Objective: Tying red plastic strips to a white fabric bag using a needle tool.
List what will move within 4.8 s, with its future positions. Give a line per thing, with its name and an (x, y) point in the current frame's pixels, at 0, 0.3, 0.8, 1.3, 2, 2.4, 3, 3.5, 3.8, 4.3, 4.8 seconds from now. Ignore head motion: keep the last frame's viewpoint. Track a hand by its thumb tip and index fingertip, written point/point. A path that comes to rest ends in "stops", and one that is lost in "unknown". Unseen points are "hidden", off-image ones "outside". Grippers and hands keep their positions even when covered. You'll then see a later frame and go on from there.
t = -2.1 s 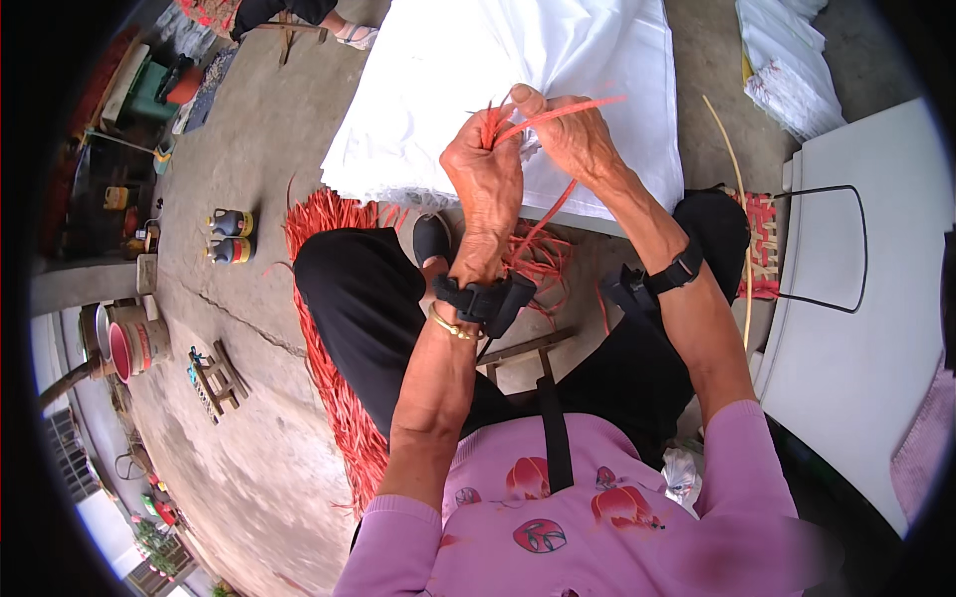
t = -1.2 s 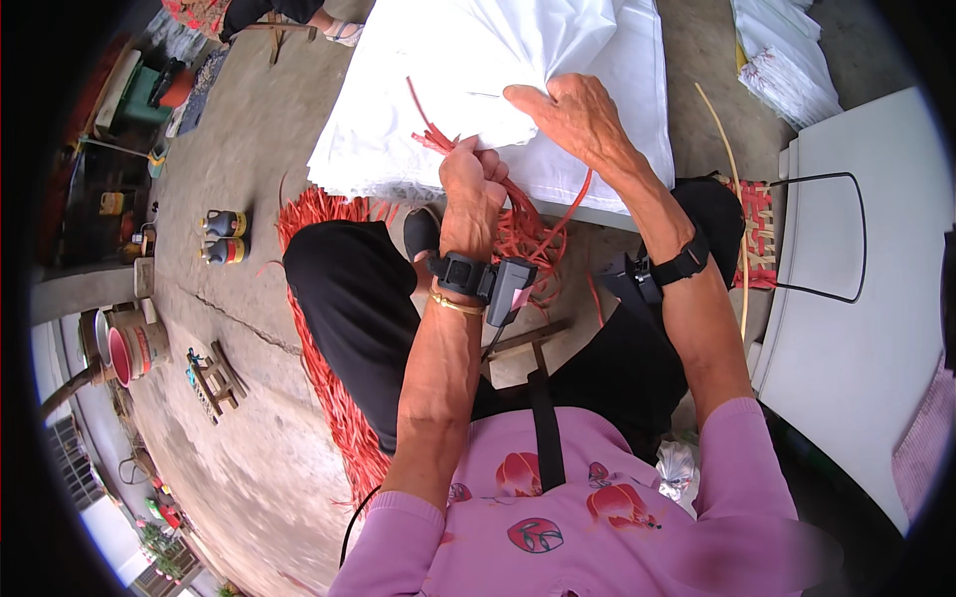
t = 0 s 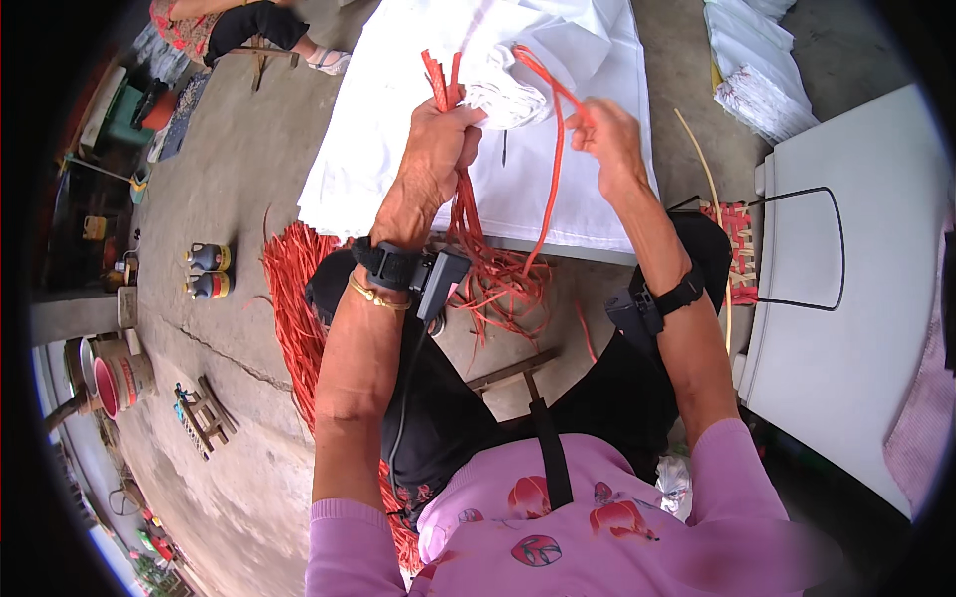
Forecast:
bundle of red plastic strips: (457, 164) (463, 157) (470, 180) (474, 195) (433, 182) (413, 180) (432, 180) (426, 171) (402, 185) (430, 198) (460, 198)
white woven bag: (500, 60) (491, 49) (494, 65) (506, 72) (452, 16) (467, 36) (491, 29) (491, 2) outside outside hidden
metal needle tool: (505, 146) (520, 122) (517, 145) (636, 102) (730, 389) hidden hidden hidden hidden hidden hidden
single red plastic strip: (557, 157) (543, 132) (525, 162) (583, 117) (598, 245) (541, 217) (576, 209) (571, 217) outside outside hidden
long bamboo stick: (719, 216) (719, 216) (719, 216) (719, 216) (720, 256) (720, 229) (798, 234) (744, 191) outside (738, 152) (735, 140)
left hand: (487, 113)/(485, 106) (465, 76)/(465, 101) (483, 103)/(492, 108) (484, 117)/(486, 128) (399, 132)/(401, 110) (384, 104)/(391, 111) (407, 93)/(417, 99) (411, 90)/(422, 93) (374, 99)/(368, 97) (434, 107)/(447, 108) (434, 104)/(465, 107)
right hand: (584, 102)/(571, 113) (530, 152)/(533, 151) (525, 143)/(518, 153) (647, 124)/(610, 133) (732, 388)/(722, 393) (725, 367)/(729, 372) (879, 422)/(876, 425) (882, 393)/(877, 397) (789, 68)/(787, 88) (761, 277)/(756, 289) (725, 212)/(713, 213)

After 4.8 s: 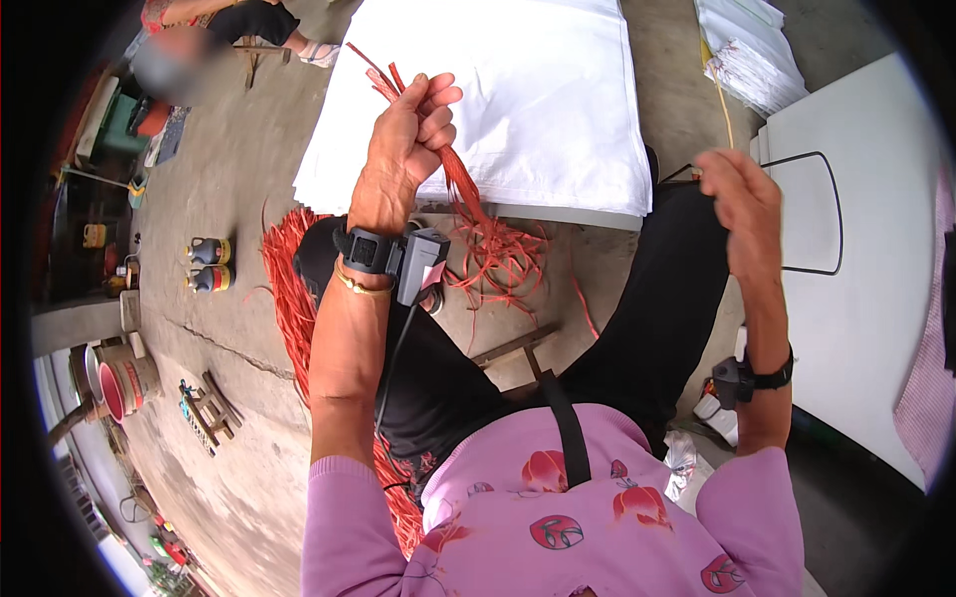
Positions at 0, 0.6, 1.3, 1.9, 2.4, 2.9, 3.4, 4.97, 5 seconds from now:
bundle of red plastic strips: (453, 167) (446, 159) (446, 153) (461, 146) (440, 149) (486, 117) (477, 109) (546, 173) (549, 174)
metal needle tool: hidden (441, 203) (475, 181) (519, 124) (529, 116) (529, 113) (518, 118) (589, 163) (589, 163)
single red plastic strip: hidden hidden hidden (502, 142) (478, 160) (502, 189) (497, 173) (591, 240) (590, 240)
long bamboo stick: (723, 104) (720, 135) stops
left hand: (424, 79)/(454, 81) (388, 85)/(417, 81) (372, 82)/(401, 72) (486, 95)/(500, 99) (462, 87)/(478, 94) (532, 122)/(536, 140) (519, 115)/(521, 132) (553, 190)/(549, 178) (557, 191)/(554, 177)
right hand: (713, 166)/(702, 169) (459, 219)/(454, 208) (477, 187)/(481, 200) (512, 136)/(516, 163) (537, 127)/(537, 146) (556, 112)/(565, 129) (540, 115)/(552, 132) (618, 172)/(632, 179) (616, 172)/(630, 178)

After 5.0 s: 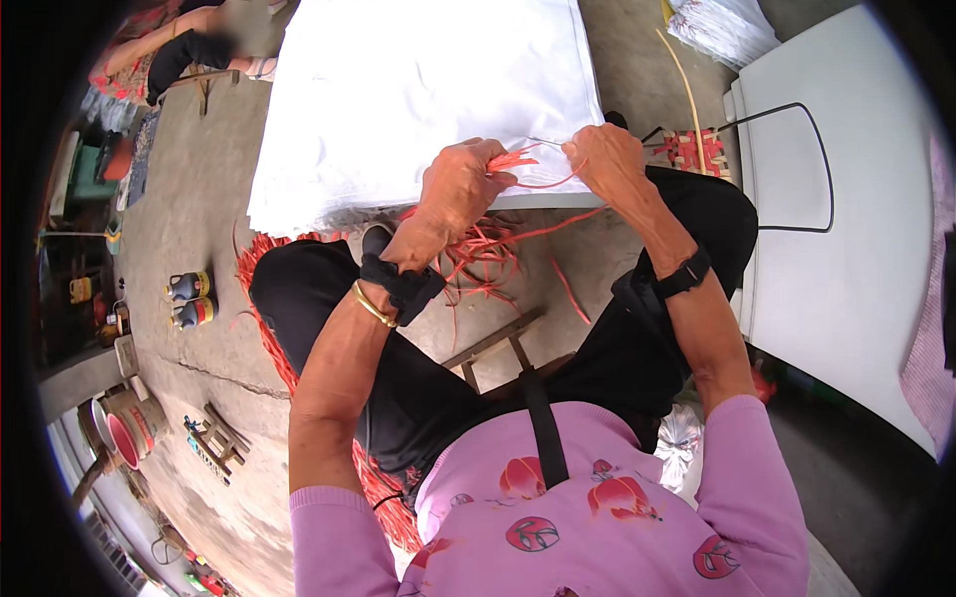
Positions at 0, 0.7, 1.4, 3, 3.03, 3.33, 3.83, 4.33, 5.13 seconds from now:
bundle of red plastic strips: (502, 161) (487, 130) (430, 97) (500, 174) (491, 165) (432, 146) (411, 138) (464, 158) (429, 158)
white woven bag: (433, 90) (428, 78) (436, 54) (411, 80) (412, 79) (410, 77) (390, 72) (389, 65) (370, 65)
metal needle tool: (547, 142) (525, 109) (473, 76) (492, 89) (496, 89) (484, 130) (443, 83) (405, 98) (383, 92)
single red plastic strip: (559, 224) (560, 217) (553, 224) (565, 218) (566, 216) (554, 213) (526, 193) (481, 193) (469, 186)
left hand: (513, 178)/(508, 164) (497, 139)/(494, 130) (467, 88)/(476, 104) (485, 157)/(492, 133) (470, 157)/(475, 134) (425, 146)/(425, 129) (401, 140)/(395, 108) (449, 148)/(451, 119) (414, 143)/(410, 113)
right hand: (577, 147)/(594, 152) (560, 126)/(583, 126) (526, 113)/(533, 95) (526, 86)/(541, 127) (530, 86)/(545, 126) (506, 127)/(551, 137) (490, 90)/(529, 131) (448, 86)/(463, 133) (428, 76)/(442, 117)

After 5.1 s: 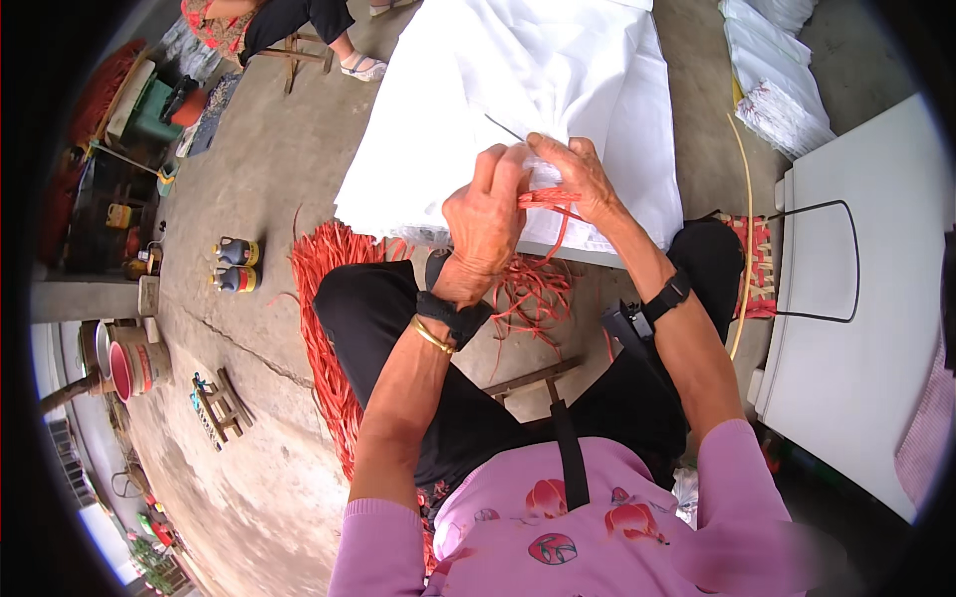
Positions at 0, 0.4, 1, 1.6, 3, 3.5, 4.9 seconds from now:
bundle of red plastic strips: (535, 199) (526, 188) (512, 190) (451, 164) (523, 193) (446, 184) (527, 160)
white woven bag: (493, 97) (492, 94) (497, 95) (505, 93) (510, 108) (505, 110) (499, 105)
metal needle tool: (503, 127) (495, 141) (509, 160) hidden (503, 130) hidden hidden
single red plastic strip: (562, 231) (571, 238) (582, 241) (570, 234) (582, 235) (579, 252) (594, 247)
left hand: (522, 181)/(528, 154) (508, 182)/(519, 160) (488, 179)/(497, 160) (446, 159)/(444, 148) (530, 182)/(509, 153) (473, 175)/(477, 171) (521, 171)/(524, 159)
right hand: (549, 125)/(548, 164) (535, 149)/(562, 177) (533, 158)/(577, 174) (535, 155)/(589, 169) (539, 141)/(576, 170) (541, 165)/(579, 177) (557, 169)/(585, 173)

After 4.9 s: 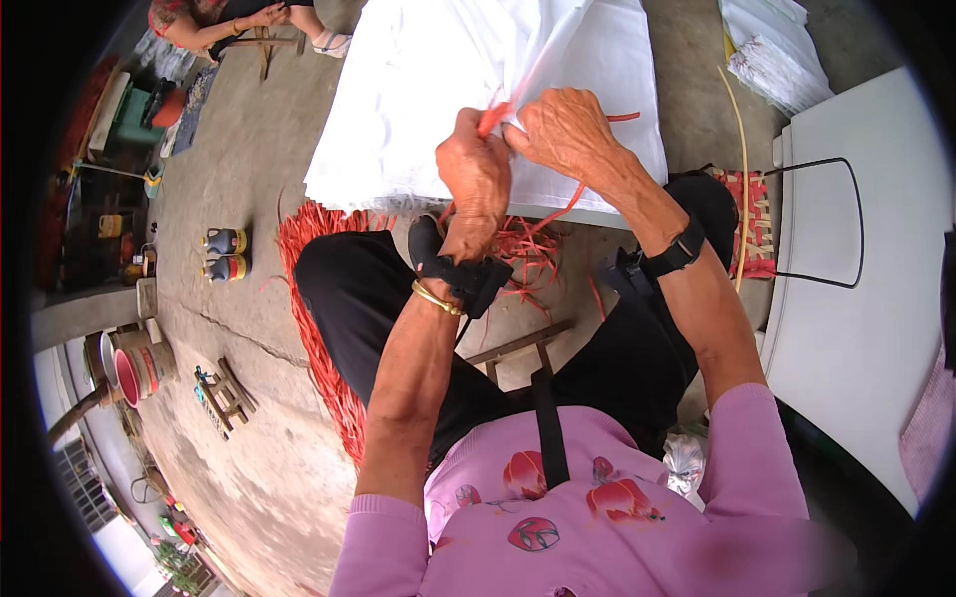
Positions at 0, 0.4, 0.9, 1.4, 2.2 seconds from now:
bundle of red plastic strips: (490, 121) (510, 93) (466, 182) (442, 134) (465, 152)
white woven bag: (456, 67) (481, 37) (519, 68) (475, 21) (473, 17)
metal needle tool: hidden hidden (503, 142) (508, 96) (601, 149)
single red plastic strip: (568, 206) (547, 194) (547, 160) (526, 106) (520, 117)
left hand: (484, 132)/(486, 120) (499, 96)/(507, 60) (523, 83)/(518, 82) (411, 30)/(447, 59) (425, 54)/(430, 56)
right hand: (522, 127)/(553, 129) (522, 88)/(537, 83) (582, 33)/(568, 37) (535, 115)/(541, 116) (611, 166)/(595, 185)

